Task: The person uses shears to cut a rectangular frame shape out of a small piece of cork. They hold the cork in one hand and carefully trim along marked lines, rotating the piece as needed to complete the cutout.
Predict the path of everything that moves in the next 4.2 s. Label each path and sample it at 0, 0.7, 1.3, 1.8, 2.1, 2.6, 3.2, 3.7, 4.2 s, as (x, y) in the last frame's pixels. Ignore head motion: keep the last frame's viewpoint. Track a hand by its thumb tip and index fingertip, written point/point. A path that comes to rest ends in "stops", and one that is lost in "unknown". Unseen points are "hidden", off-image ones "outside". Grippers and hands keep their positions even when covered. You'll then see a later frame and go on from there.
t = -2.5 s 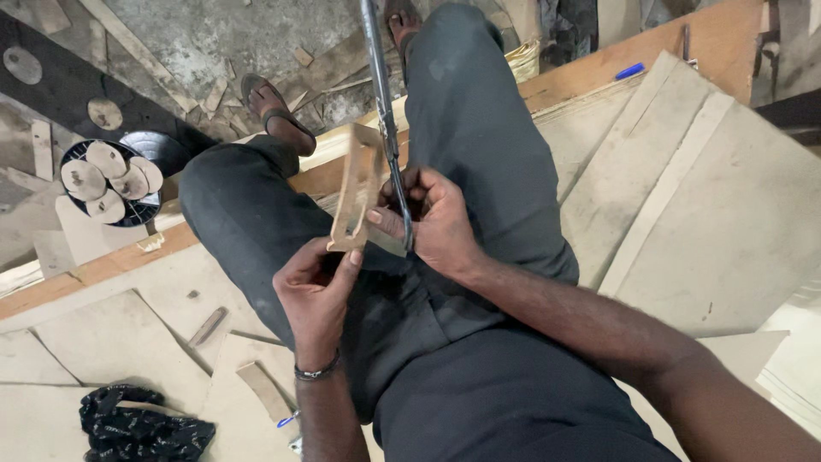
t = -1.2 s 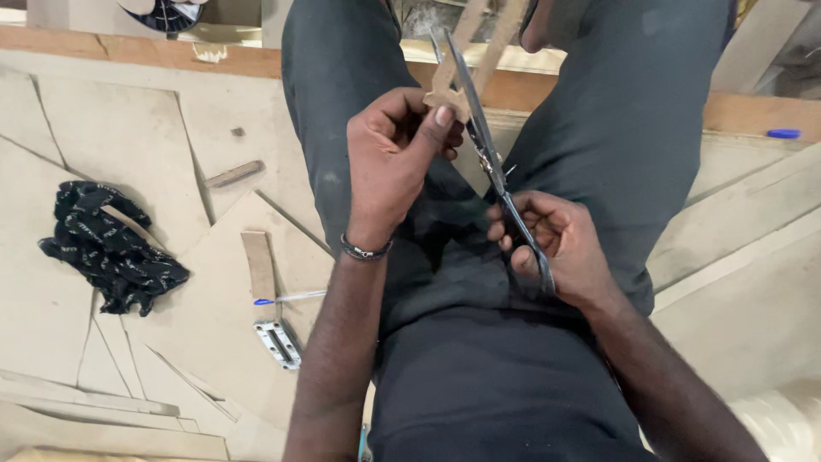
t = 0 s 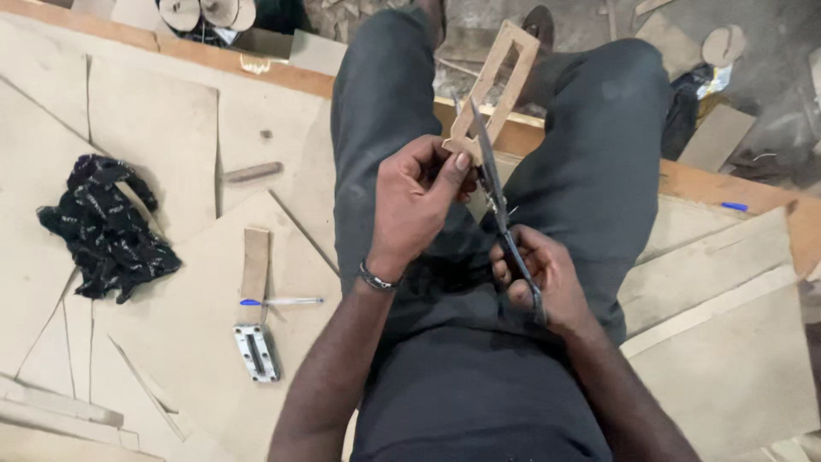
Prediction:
slotted rectangular cork piece: (493, 87) (499, 99) (479, 128) (472, 125) (476, 117) (516, 146) (510, 166) (516, 168) (507, 165)
large black-handled metal shears: (498, 205) (495, 209) (476, 229) (475, 236) (481, 223) (498, 239) (490, 235) (488, 232) (484, 240)
left hand: (466, 153)/(468, 164) (469, 166)/(467, 171) (452, 190)/(452, 190) (446, 185)/(446, 188) (449, 171)/(447, 175) (451, 182)/(440, 190) (445, 181)/(447, 187) (453, 189)/(452, 196) (448, 193)/(447, 201)
right hand: (510, 291)/(499, 259) (506, 300)/(497, 264) (467, 320)/(495, 277) (462, 315)/(497, 284) (500, 322)/(493, 275) (544, 335)/(516, 289) (525, 333)/(508, 284) (527, 326)/(499, 282) (512, 330)/(499, 287)

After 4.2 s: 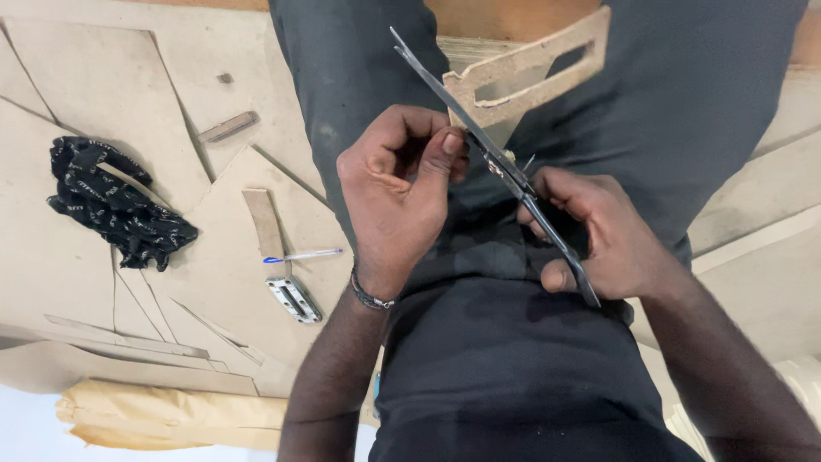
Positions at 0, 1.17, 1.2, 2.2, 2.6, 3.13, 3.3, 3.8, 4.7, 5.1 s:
slotted rectangular cork piece: (531, 72) (505, 59) (506, 61) (532, 131) (532, 155) (552, 200) (563, 204) (565, 202) (565, 259) (557, 275)
large black-handled metal shears: (508, 173) (503, 172) (503, 172) (575, 26) (560, 50) (562, 76) (589, 70) (604, 68) (605, 99) (616, 139)
left hand: (454, 126)/(454, 136) (449, 133)/(440, 129) (449, 133)/(439, 130) (488, 143)/(492, 134) (504, 154)/(499, 144) (516, 189)/(521, 177) (531, 195)/(541, 183) (531, 200)/(542, 183) (558, 234)/(560, 228) (472, 162)/(485, 134)
right hand: (543, 290)/(532, 223) (516, 275)/(526, 218) (519, 277)/(524, 218) (518, 162)/(548, 113) (509, 165)/(546, 129) (542, 208)/(553, 171) (558, 211)/(564, 180) (557, 205)/(569, 173) (574, 251)/(584, 224) (567, 272)/(570, 235)

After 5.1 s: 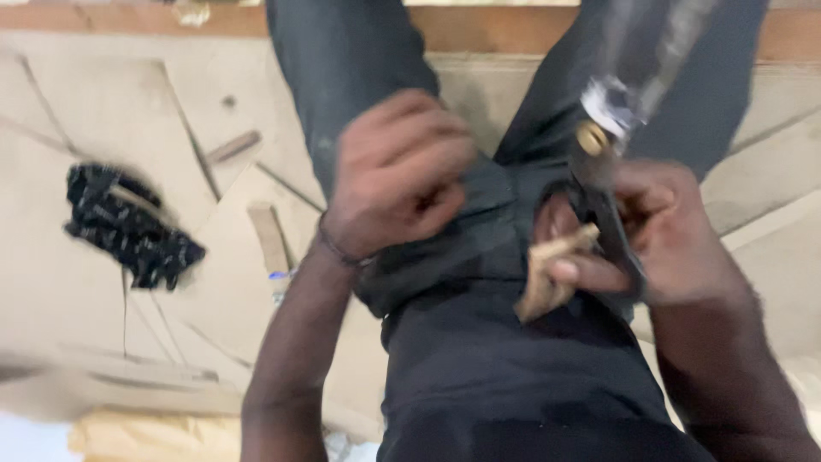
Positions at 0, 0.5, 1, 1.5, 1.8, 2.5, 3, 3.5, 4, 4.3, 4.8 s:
slotted rectangular cork piece: (552, 269) (551, 128) (456, 65) (461, 98) (473, 104) (475, 109) (472, 115) (476, 111) (414, 81) (458, 87) (465, 103)
large black-handled metal shears: (598, 136) (653, 72) (532, 150) (519, 170) (525, 178) (521, 176) (522, 177) (527, 172) (543, 177) (547, 175) (510, 185)
left hand: (463, 166)/(472, 137) (527, 176)/(530, 157) (467, 118)/(464, 117) (484, 142)/(471, 146) (489, 154)/(470, 159) (482, 141)/(473, 142) (482, 140)/(474, 134) (485, 138)/(478, 137) (433, 133)/(420, 117) (445, 145)/(412, 116) (395, 121)/(406, 120)
right hand: (561, 266)/(562, 230) (615, 132)/(603, 119) (554, 292)/(539, 219) (548, 310)/(527, 226) (547, 315)/(535, 223) (538, 305)/(547, 243) (551, 309)/(541, 240) (541, 301)/(545, 240) (596, 308)/(550, 231) (613, 305)/(560, 231) (584, 316)/(537, 241)

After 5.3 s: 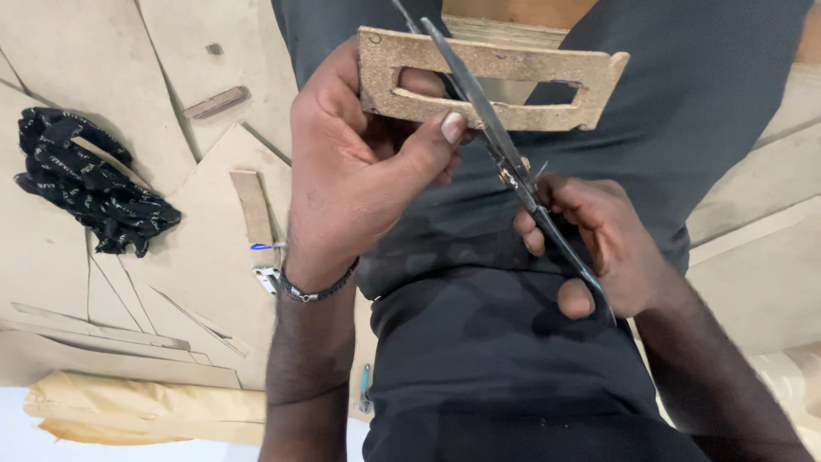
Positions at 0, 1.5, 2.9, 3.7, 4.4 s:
slotted rectangular cork piece: (488, 83) (492, 94) (483, 81) (442, 97) (401, 114)
large black-handled metal shears: (516, 173) (527, 184) (524, 167) (506, 178) (486, 183)
left hand: (451, 114)/(428, 88) (458, 133)/(433, 117) (490, 128)/(468, 86) (461, 134)/(440, 98) (431, 159)/(405, 134)
right hand: (581, 308)/(533, 228) (603, 313)/(553, 242) (540, 304)/(538, 230) (546, 308)/(541, 250) (561, 302)/(535, 253)

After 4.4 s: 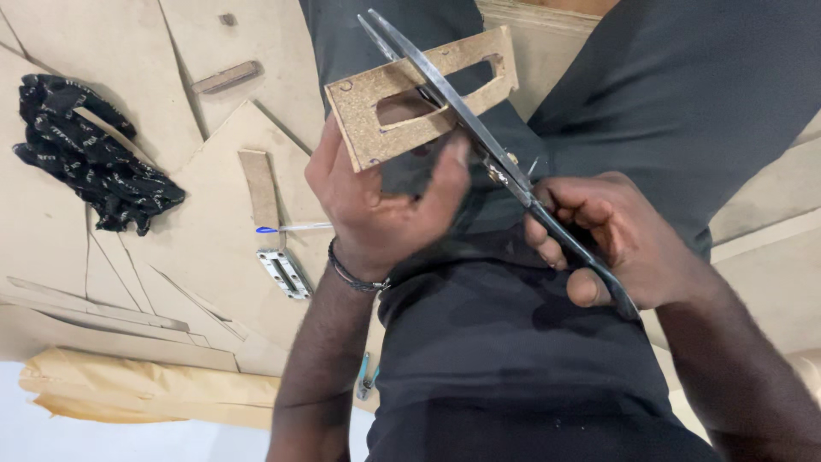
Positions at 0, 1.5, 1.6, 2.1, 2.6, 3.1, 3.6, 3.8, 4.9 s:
slotted rectangular cork piece: (426, 96) (380, 37) (413, 28) (465, 30) (467, 38) (481, 53) (470, 59) (473, 59) (474, 47)
large black-handled metal shears: (508, 173) (612, 146) (622, 121) (537, 135) (522, 142) (530, 148) (527, 149) (528, 147) (532, 137)
left hand: (453, 145)/(429, 117) (383, 61)/(372, 17) (437, 90)/(410, 16) (464, 96)/(461, 67) (480, 96)/(471, 86) (486, 115)/(479, 116) (484, 109)/(471, 125) (484, 112)/(474, 119) (489, 104)/(480, 97)
right hand: (584, 298)/(552, 247) (684, 292)/(617, 212) (668, 272)/(611, 195) (578, 285)/(542, 205) (554, 295)/(534, 209) (558, 300)/(537, 203) (552, 298)/(540, 207) (546, 293)/(547, 220) (538, 282)/(541, 217)

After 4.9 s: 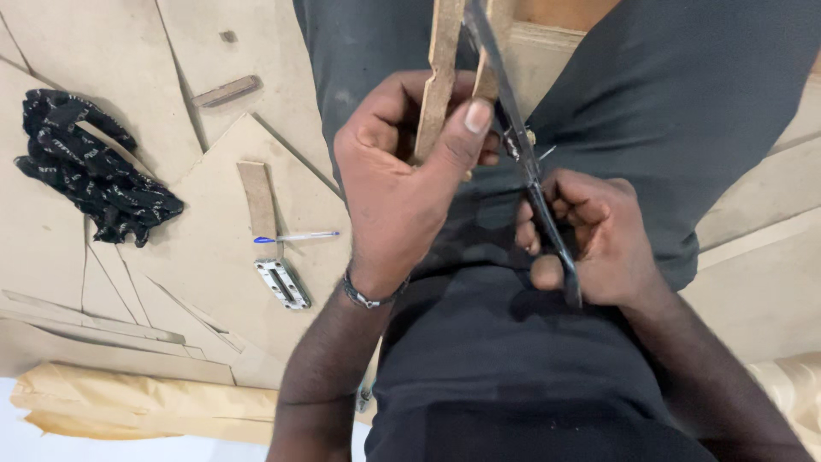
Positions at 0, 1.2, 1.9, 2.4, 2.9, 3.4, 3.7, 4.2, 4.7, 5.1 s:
slotted rectangular cork piece: (464, 62) (466, 75) (466, 82) (457, 83) (468, 88) (465, 88) (467, 88) (470, 46) (482, 51) (471, 55)
large black-handled metal shears: (522, 146) (512, 169) (513, 167) (515, 167) (523, 167) (527, 171) (531, 170) (520, 144) (517, 151) (518, 159)
left hand: (479, 115)/(471, 108) (437, 117)/(401, 93) (429, 119)/(401, 114) (453, 130)/(398, 122) (465, 132)/(415, 110) (459, 134)/(411, 118) (460, 138)/(416, 121) (456, 115)/(445, 94) (467, 114)/(450, 110) (471, 112)/(454, 93)
right hand: (531, 286)/(533, 223) (583, 302)/(534, 234) (595, 299)/(546, 233) (586, 304)/(563, 233) (598, 299)/(571, 231) (588, 293)/(583, 235) (586, 290)/(592, 239) (542, 284)/(562, 217) (503, 277)/(555, 214) (523, 296)/(542, 230)

